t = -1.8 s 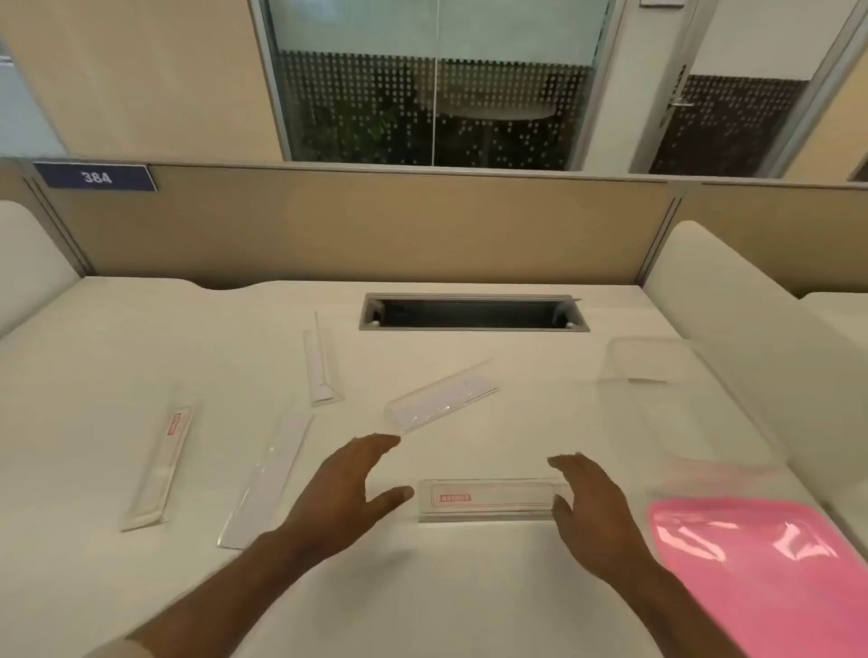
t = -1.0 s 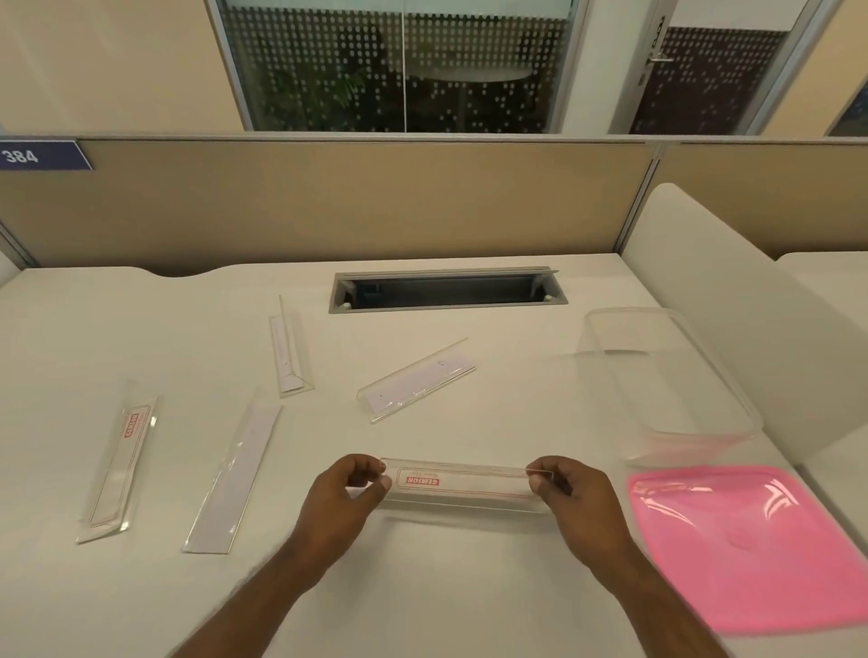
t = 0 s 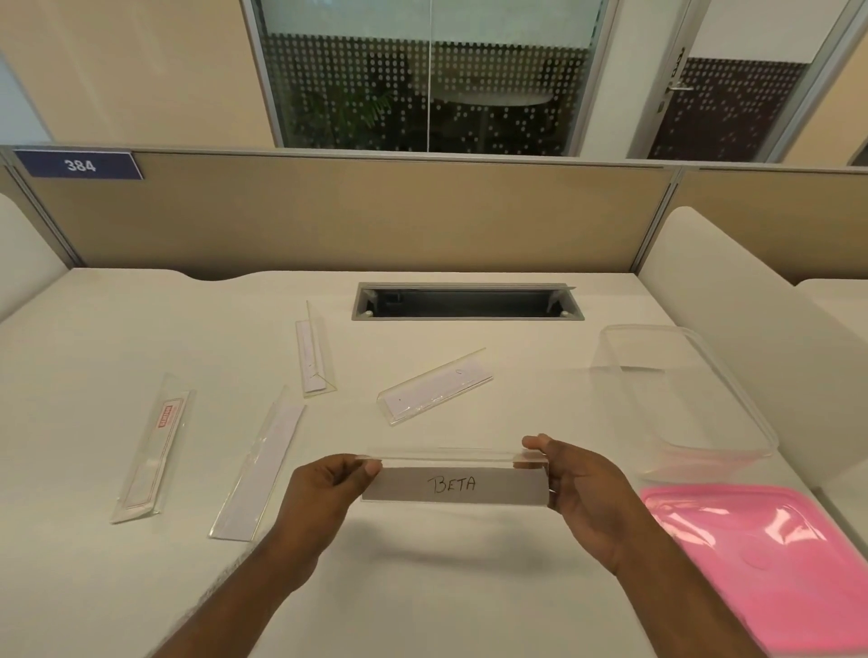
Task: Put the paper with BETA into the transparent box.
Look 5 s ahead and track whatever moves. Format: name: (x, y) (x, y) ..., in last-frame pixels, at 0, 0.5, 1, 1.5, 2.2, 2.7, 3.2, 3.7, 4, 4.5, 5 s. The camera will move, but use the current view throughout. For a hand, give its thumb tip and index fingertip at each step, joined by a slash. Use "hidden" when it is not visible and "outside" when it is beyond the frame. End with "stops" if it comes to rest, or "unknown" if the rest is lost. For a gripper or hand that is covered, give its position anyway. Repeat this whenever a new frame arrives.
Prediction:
BETA paper in clear acrylic holder: (454, 480) (448, 469) (447, 455) (447, 447) (473, 454) (537, 456) (561, 471) (641, 387) (685, 361) (653, 401) (634, 413)
left hand: (379, 461)/(383, 465) (369, 442)/(377, 456) (360, 429)/(372, 441) (345, 424)/(365, 424) (383, 426)/(396, 425) (451, 412)/(465, 412) (486, 399)/(500, 403) (492, 424)/(467, 398) (498, 439)/(468, 397) stops
right hand: (538, 442)/(520, 445) (532, 451)/(523, 428) (536, 437)/(537, 421) (542, 433)/(544, 416) (571, 449)/(569, 429) (576, 424)/(566, 409) (592, 467)/(574, 444) (674, 380)/(655, 385) (707, 355)/(700, 366) (665, 398)/(680, 414) (631, 408)/(648, 419)

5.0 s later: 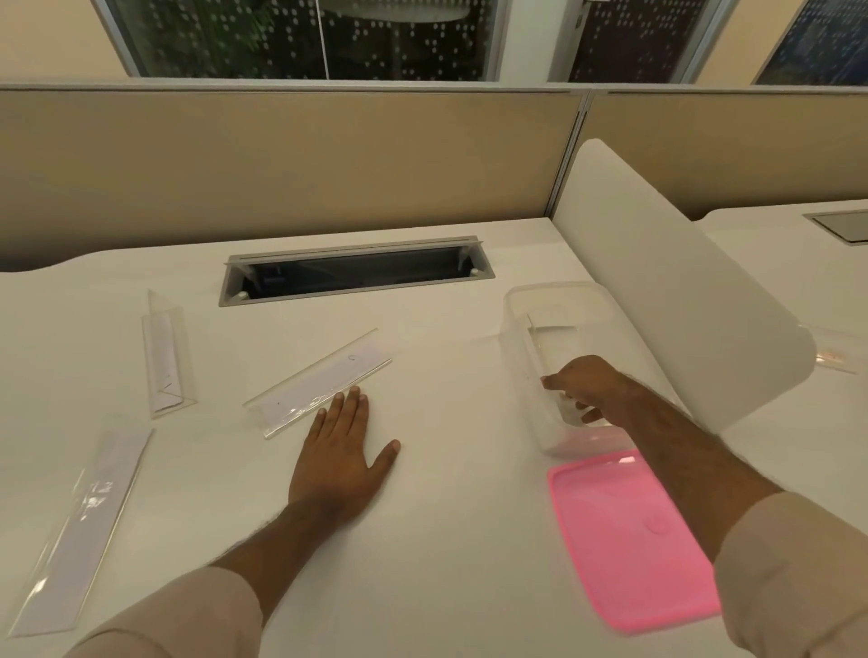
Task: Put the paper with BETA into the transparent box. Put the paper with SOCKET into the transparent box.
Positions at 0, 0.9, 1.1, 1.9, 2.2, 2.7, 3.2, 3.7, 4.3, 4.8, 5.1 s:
SOCKET paper in clear acrylic holder: (319, 384) (319, 384) (319, 384) (319, 384) (318, 381) (330, 385) (323, 410) (298, 425) (260, 440) (239, 459) (229, 459)
left hand: (391, 438)/(358, 389) (382, 444)/(359, 399) (343, 454)/(335, 423) (266, 429)/(245, 410) (278, 414)/(248, 387) (274, 426)/(283, 410) (239, 435)/(247, 424) (193, 446)/(197, 428) (132, 465)/(164, 460) (117, 448)/(153, 459) (100, 437)/(144, 455)
right hand: (537, 382)/(557, 389) (544, 336)/(553, 331) (506, 348)/(513, 341) (376, 365)/(395, 341) (361, 348)/(397, 329) (351, 348)/(364, 362) (389, 360)/(391, 340) (382, 382)/(373, 381) (370, 413)/(346, 404) (365, 387)/(332, 392) (339, 396)/(322, 416)

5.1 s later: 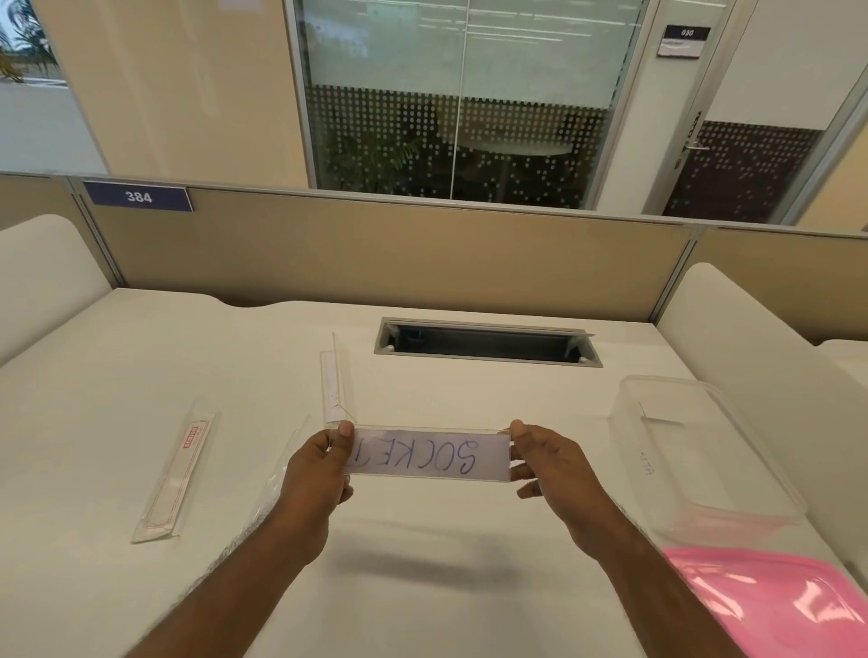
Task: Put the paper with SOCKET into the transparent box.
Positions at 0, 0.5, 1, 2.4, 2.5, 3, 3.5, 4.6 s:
SOCKET paper in clear acrylic holder: (427, 453) (427, 442) (390, 417) (419, 475) (422, 463) (442, 457) (450, 466) (531, 445)
left hand: (345, 418)/(359, 441) (360, 430)/(346, 422) (448, 455)/(424, 431) (383, 493)/(398, 469) (385, 482)/(393, 457) (357, 462)/(355, 470) (360, 469)/(372, 473) (445, 431)/(455, 436)
right hand: (518, 420)/(495, 436) (507, 434)/(493, 452) (468, 448)/(448, 458) (497, 420)/(482, 426) (505, 421)/(488, 425) (526, 454)/(510, 454) (530, 459)/(519, 458) (587, 437)/(581, 454)

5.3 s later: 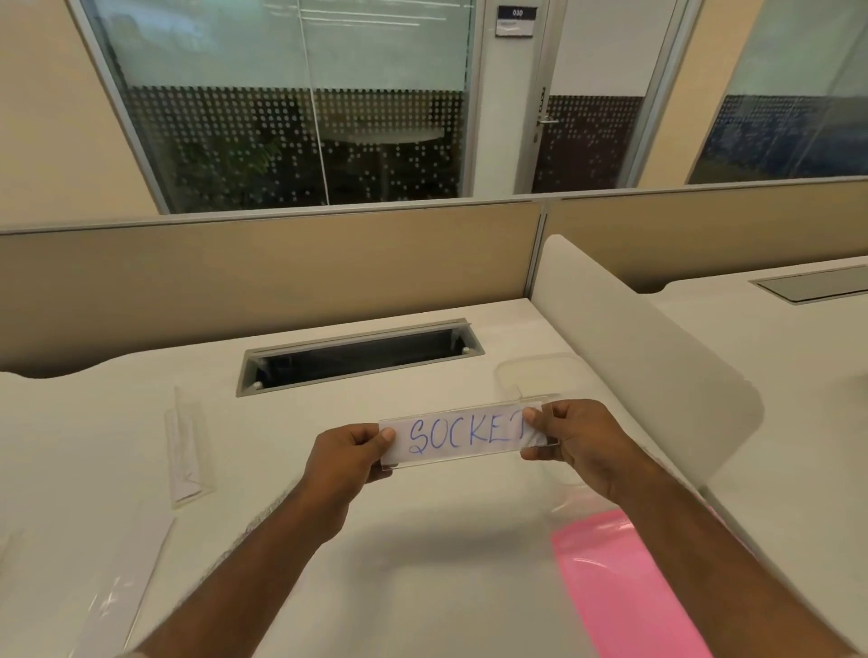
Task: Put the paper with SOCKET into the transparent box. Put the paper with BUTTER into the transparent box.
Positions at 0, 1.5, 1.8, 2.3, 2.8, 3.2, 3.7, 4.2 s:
SOCKET paper in clear acrylic holder: (464, 431) (570, 399) (545, 420) (536, 433) (526, 437) stops
BUTTER paper in clear acrylic holder: (122, 586) (122, 586) (122, 586) (122, 586) (122, 586) (122, 586) (122, 586) (102, 604)
left hand: (387, 429)/(398, 437) (402, 481)/(375, 446) (404, 481)/(374, 443) (404, 481)/(374, 443) (400, 485)/(371, 447) (343, 522)/(321, 473) (126, 613)/(104, 571) outside
right hand: (525, 412)/(526, 436) (577, 389)/(578, 410) (549, 414)/(559, 423) (536, 439)/(550, 434) (542, 424)/(555, 413) (483, 419)/(492, 399) (281, 516)/(289, 494) (234, 550)/(241, 530)

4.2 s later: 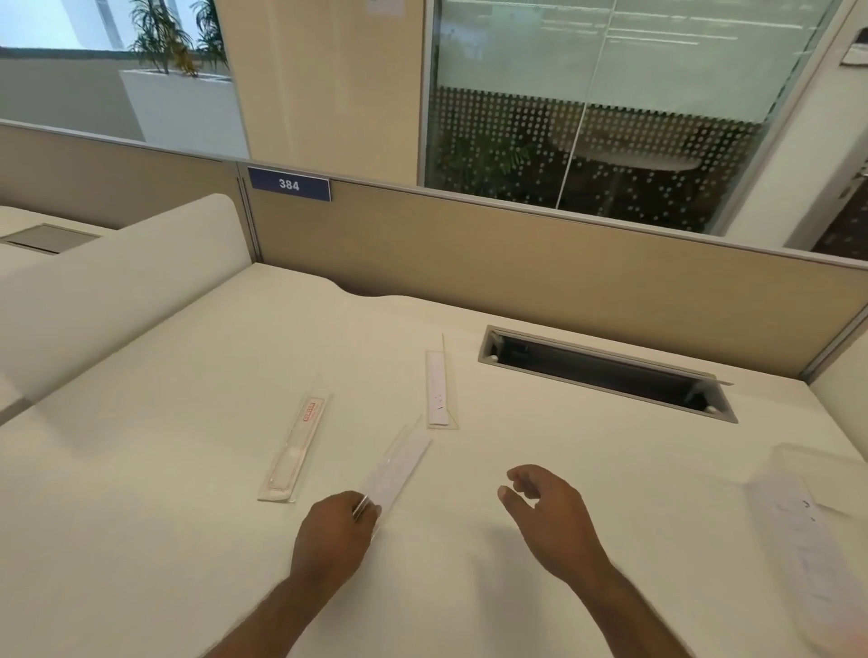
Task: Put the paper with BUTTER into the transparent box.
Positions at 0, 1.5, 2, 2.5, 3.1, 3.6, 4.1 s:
BUTTER paper in clear acrylic holder: (391, 473) (534, 460) (561, 458) (557, 466) (573, 461) (592, 463) (596, 466)
left hand: (373, 505)/(367, 528) (488, 431)/(485, 437) (487, 436)/(462, 412) (460, 439)/(476, 444) (474, 427)/(488, 435) (496, 426)/(509, 435) (502, 427)/(513, 433)
right hand: (504, 488)/(506, 475) (646, 489)/(643, 480) (669, 468)/(663, 463) (668, 461)/(655, 460) (696, 460)/(683, 459) (714, 466)/(702, 463) (723, 467)/(710, 478)

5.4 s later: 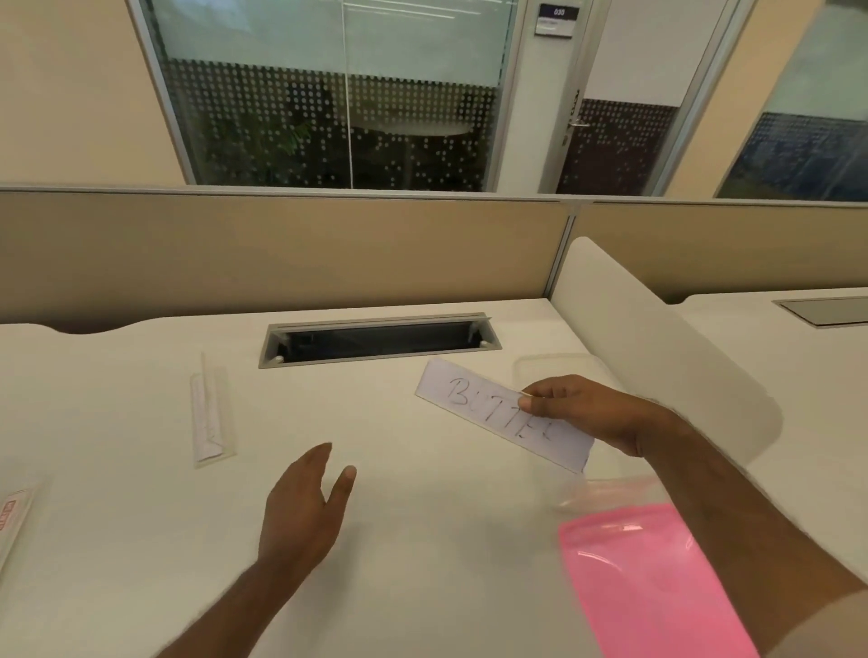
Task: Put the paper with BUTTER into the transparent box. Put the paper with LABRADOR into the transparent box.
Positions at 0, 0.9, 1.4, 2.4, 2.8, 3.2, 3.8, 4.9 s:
BUTTER paper in clear acrylic holder: (505, 415) (598, 416) (579, 421) (575, 417) (574, 432) stops
white paper in clear acrylic holder (likely LABRADOR): (209, 414) (209, 414) (209, 414) (209, 414) (209, 414) (209, 414) (204, 401) (266, 470)
left hand: (347, 467)/(327, 444) (405, 489)/(367, 446) (401, 487)/(367, 447) (399, 485)/(367, 446) (308, 488)/(296, 464) (225, 464)/(198, 459) (204, 436)/(216, 456) (147, 508)/(165, 522)
right hand: (516, 400)/(515, 417) (602, 409)/(614, 426) (589, 430)/(602, 426) (574, 414)/(589, 420) (464, 385)/(468, 404) (309, 427)/(313, 450) (300, 451)/(295, 454) (346, 476)/(338, 432)

